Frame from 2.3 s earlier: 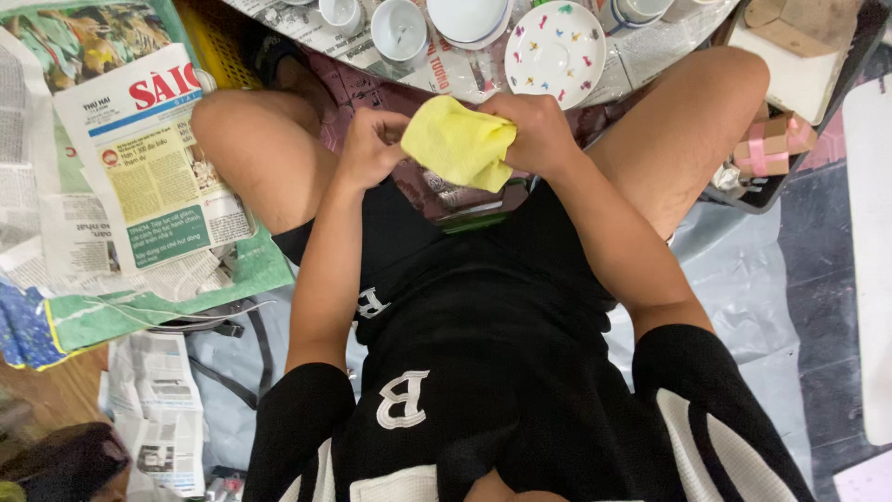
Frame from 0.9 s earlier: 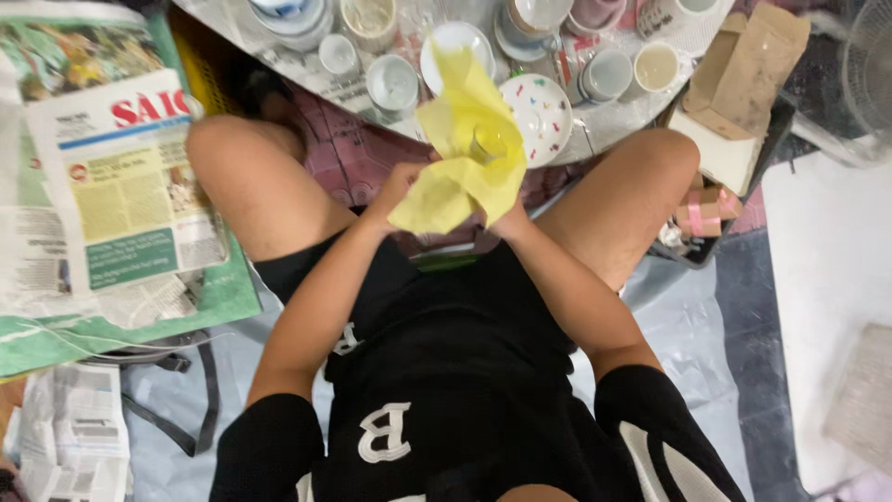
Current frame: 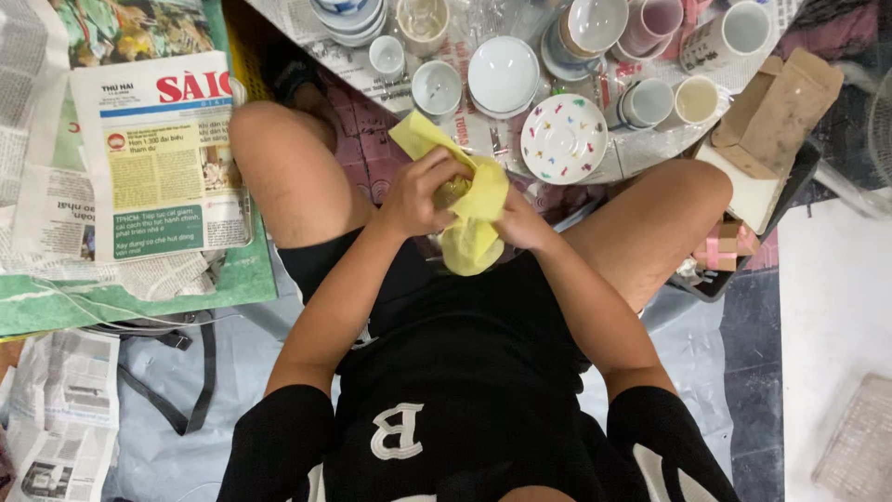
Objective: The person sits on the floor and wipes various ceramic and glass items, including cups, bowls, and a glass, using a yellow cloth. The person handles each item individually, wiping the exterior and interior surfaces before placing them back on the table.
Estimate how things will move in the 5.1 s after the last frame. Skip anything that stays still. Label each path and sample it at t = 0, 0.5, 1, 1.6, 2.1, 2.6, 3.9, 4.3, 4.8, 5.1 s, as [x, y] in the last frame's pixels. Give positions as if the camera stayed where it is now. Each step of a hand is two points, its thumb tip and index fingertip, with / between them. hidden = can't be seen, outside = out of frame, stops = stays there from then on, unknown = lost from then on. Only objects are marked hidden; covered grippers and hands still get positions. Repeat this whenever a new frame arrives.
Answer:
yellow cloth: [468, 195] [459, 184] [446, 170] [506, 180] [477, 182] [465, 184] [506, 180] [508, 168] [510, 159] [501, 167]
small clear stemmed glass: [454, 188] [430, 177] [446, 178] [464, 178] [461, 162] hidden hidden hidden hidden hidden
left hand: [464, 204]/[465, 174] [421, 151]/[434, 145] [421, 148]/[436, 138] [470, 187]/[456, 160] [428, 135]/[446, 144] [461, 161]/[470, 144] [474, 164]/[484, 187] [478, 177]/[488, 146] [473, 157]/[491, 141] [469, 150]/[480, 155]
right hand: [474, 208]/[464, 193] [484, 196]/[470, 174] [461, 198]/[474, 155] [510, 175]/[504, 156] [482, 188]/[481, 146] [469, 199]/[468, 172] [538, 161]/[527, 143] [537, 145]/[534, 126] [544, 133]/[539, 125] [535, 151]/[524, 124]

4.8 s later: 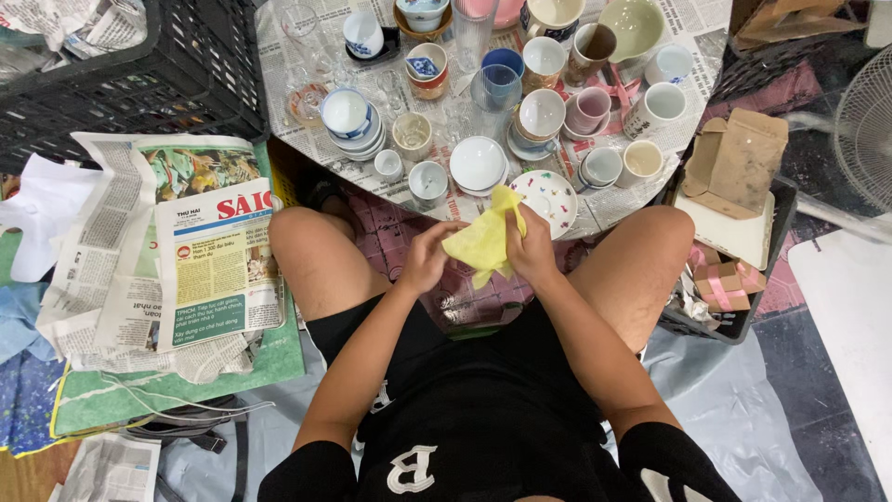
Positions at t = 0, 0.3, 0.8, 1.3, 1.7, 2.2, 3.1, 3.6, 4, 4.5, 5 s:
yellow cloth: [485, 237] [476, 242] [467, 248] [451, 279] [460, 254] [473, 251] [474, 253] [467, 291] [465, 265] [471, 243] [502, 218]
small clear stemmed glass: hidden hidden hidden [436, 236] [450, 239] [441, 238] [435, 244] [435, 256] [440, 241] [451, 248] [446, 237]
left hand: [452, 237]/[467, 225] [454, 236]/[466, 241] [463, 254]/[451, 215] [449, 237]/[446, 218] [441, 224]/[442, 238] [431, 220]/[439, 242] [450, 244]/[447, 239] [446, 260]/[438, 251] [443, 231]/[435, 241] [451, 240]/[443, 260] [417, 230]/[423, 245]
right hand: [509, 213]/[504, 207] [502, 227]/[487, 206] [491, 224]/[479, 234] [460, 269]/[457, 257] [464, 259]/[473, 224] [494, 230]/[483, 235] [487, 239]/[488, 227] [457, 291]/[452, 290] [453, 263]/[458, 245] [479, 245]/[478, 227] [539, 218]/[512, 199]

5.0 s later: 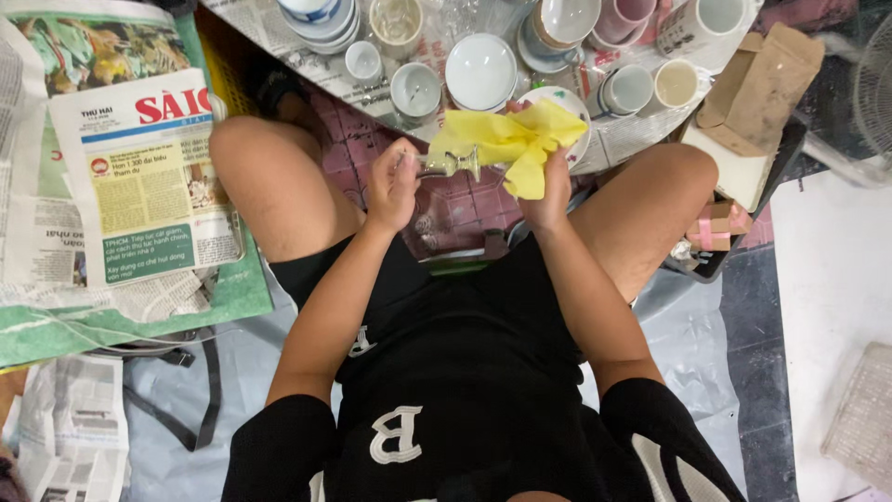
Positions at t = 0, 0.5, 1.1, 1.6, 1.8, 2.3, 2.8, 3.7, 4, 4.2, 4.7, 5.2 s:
yellow cloth: [513, 141] [472, 164] [472, 178] [421, 170] [483, 128] [458, 164] [477, 208] [468, 191] [512, 179] [461, 246] [440, 229] [478, 232]
small clear stemmed glass: [443, 163] [438, 165] [411, 158] [400, 140] [387, 165] [389, 162] [392, 160] [416, 176] [466, 217] [444, 168] [428, 158] [453, 185]
left hand: [408, 153]/[414, 171] [451, 174]/[436, 167] [420, 160]/[406, 138] [401, 143]/[416, 129] [354, 142]/[396, 139] [400, 162]/[409, 151] [429, 184]/[408, 186] [435, 159]/[442, 173] [487, 231]/[491, 220] [465, 161]/[478, 164] [454, 193]/[453, 152] [460, 203]/[453, 173]
right hand: [559, 147]/[526, 115] [484, 163]/[485, 142] [484, 158]/[484, 178] [465, 165]/[456, 135] [525, 107]/[519, 93] [529, 118]/[534, 93] [542, 182]/[533, 158] [510, 130]/[538, 109] [544, 142]/[558, 131] [504, 213]/[502, 198] [459, 215]/[456, 172] [482, 197]/[486, 163]

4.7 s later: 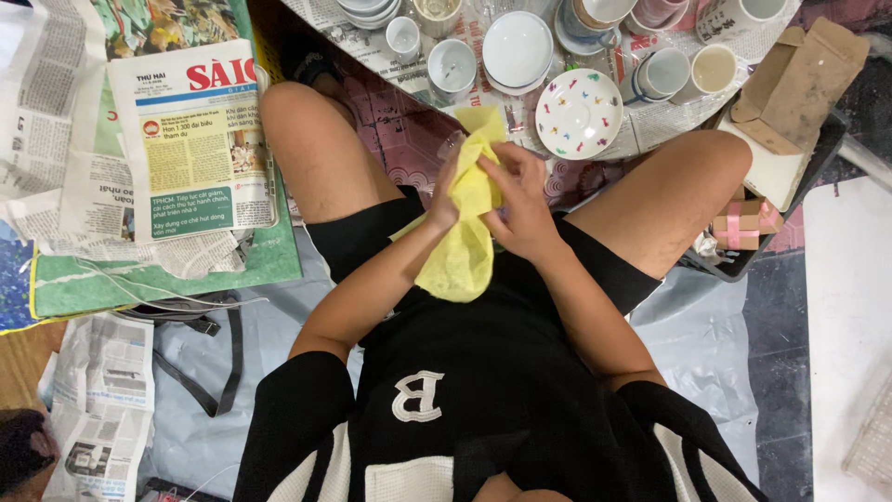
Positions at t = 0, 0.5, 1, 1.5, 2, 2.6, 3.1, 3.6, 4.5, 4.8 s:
yellow cloth: [464, 216] [500, 223] [507, 209] [503, 205] [457, 172] [466, 170] [474, 171] [453, 179] [448, 171] [445, 170]
small clear stemmed glass: [454, 149] [479, 173] [481, 189] [481, 183] hidden hidden hidden hidden hidden hidden
left hand: [478, 185]/[479, 145] [485, 191]/[480, 163] [488, 191]/[480, 191] [489, 192]/[489, 182] [470, 172]/[479, 162] [477, 177]/[481, 148] [472, 165]/[492, 149] [466, 154]/[490, 142] [448, 153]/[479, 146] [454, 168]/[469, 138]
right hand: [483, 203]/[483, 161] [505, 188]/[512, 155] [544, 169]/[526, 163] [543, 165]/[522, 163] [513, 182]/[517, 152] [530, 162]/[524, 149] [524, 176]/[517, 164] [508, 200]/[504, 191] [517, 196]/[504, 170] [503, 192]/[507, 184]

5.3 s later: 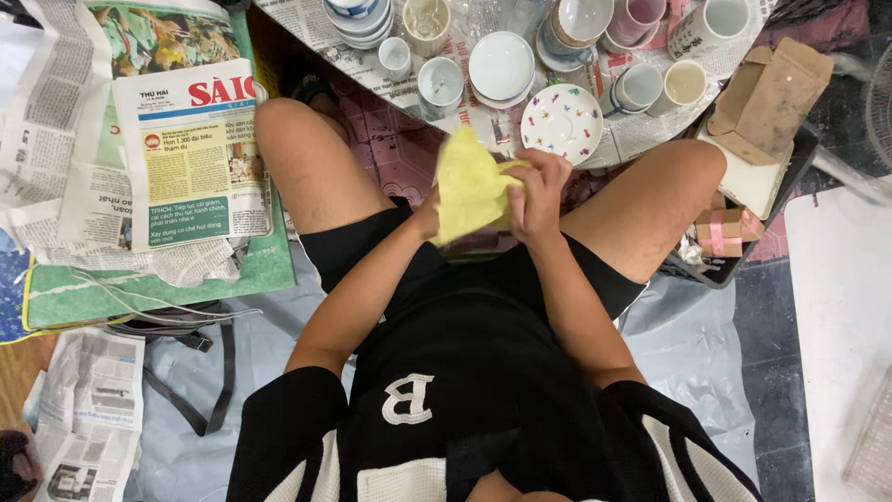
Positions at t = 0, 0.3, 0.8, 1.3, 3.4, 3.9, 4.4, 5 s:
yellow cloth: [471, 185] [484, 182] [475, 228] [441, 175] [422, 127] [436, 122] [467, 140] [444, 146]
tall clear drinking glass: hidden hidden hidden hidden outside outside outside [342, 201]
left hand: [476, 191]/[487, 167] [489, 207]/[496, 182] [452, 213]/[467, 182] [418, 125]/[439, 115] unknown
right hand: [511, 183]/[517, 173] [529, 165]/[524, 170] [491, 195]/[492, 196] [483, 173]/[474, 164] [454, 101]/[450, 102] [474, 101]/[471, 107] [528, 107]/[515, 124] [497, 122]/[472, 126]

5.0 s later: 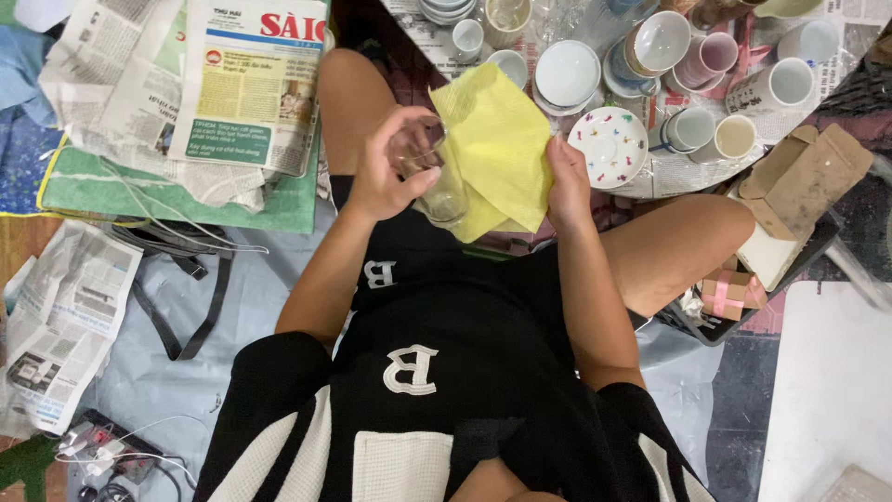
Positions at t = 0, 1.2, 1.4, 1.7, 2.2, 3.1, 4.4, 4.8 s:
yellow cloth: [498, 151] [491, 219] [490, 234] [493, 259] [495, 247] [508, 269] [546, 215] [656, 131]
tall clear drinking glass: [429, 170] [473, 180] [484, 191] [487, 205] [494, 199] [535, 214] [526, 210] [541, 133]
left hand: [437, 173]/[434, 121] [506, 205]/[484, 136] [506, 224]/[503, 150] [494, 242]/[517, 176] [502, 233]/[522, 174] [512, 252]/[560, 206] [508, 197]/[519, 174] [539, 151]/[527, 114]
right hand: [556, 141]/[529, 139] [482, 212]/[518, 161] [475, 230]/[498, 171] [498, 254]/[481, 198] [491, 255]/[481, 199] [513, 274]/[485, 229] [540, 216]/[533, 207] [656, 140]/[706, 127]

